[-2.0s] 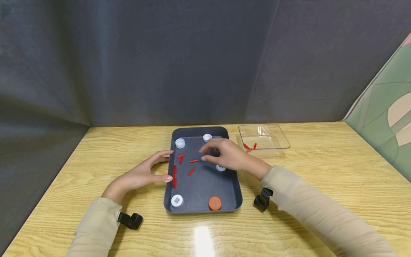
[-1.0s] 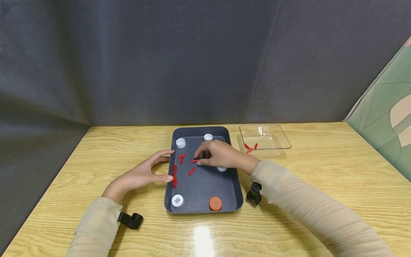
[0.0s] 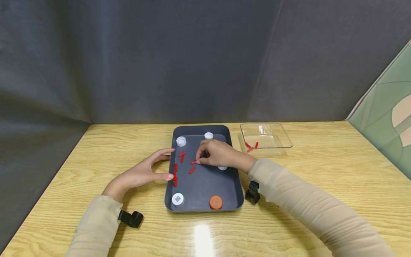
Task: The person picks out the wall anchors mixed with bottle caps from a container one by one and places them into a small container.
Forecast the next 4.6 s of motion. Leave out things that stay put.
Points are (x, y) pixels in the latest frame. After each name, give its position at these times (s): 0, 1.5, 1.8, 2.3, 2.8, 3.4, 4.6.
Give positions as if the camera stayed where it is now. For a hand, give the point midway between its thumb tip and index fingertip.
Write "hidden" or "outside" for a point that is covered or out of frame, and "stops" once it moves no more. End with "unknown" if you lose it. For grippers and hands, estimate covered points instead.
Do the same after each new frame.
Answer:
red plastic wall anchor: (194, 163) (204, 156) (211, 154) (223, 149) (234, 145) (247, 138) hidden
right hand: (201, 163) (212, 156) (218, 155) (231, 150) (243, 145) (256, 139) unknown

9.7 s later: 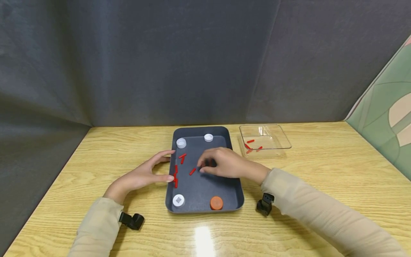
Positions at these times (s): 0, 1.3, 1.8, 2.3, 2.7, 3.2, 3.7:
red plastic wall anchor: (193, 171) (193, 172) (193, 173) (194, 171) (194, 168) (201, 168) hidden

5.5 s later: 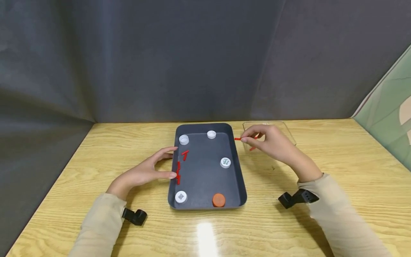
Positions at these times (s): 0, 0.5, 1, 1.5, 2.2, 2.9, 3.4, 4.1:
red plastic wall anchor: (238, 139) (248, 133) (255, 131) (258, 131) (259, 134) (258, 142) (258, 142) hidden
right hand: (246, 140) (256, 135) (263, 133) (266, 133) (267, 136) (265, 134) (256, 135) unknown

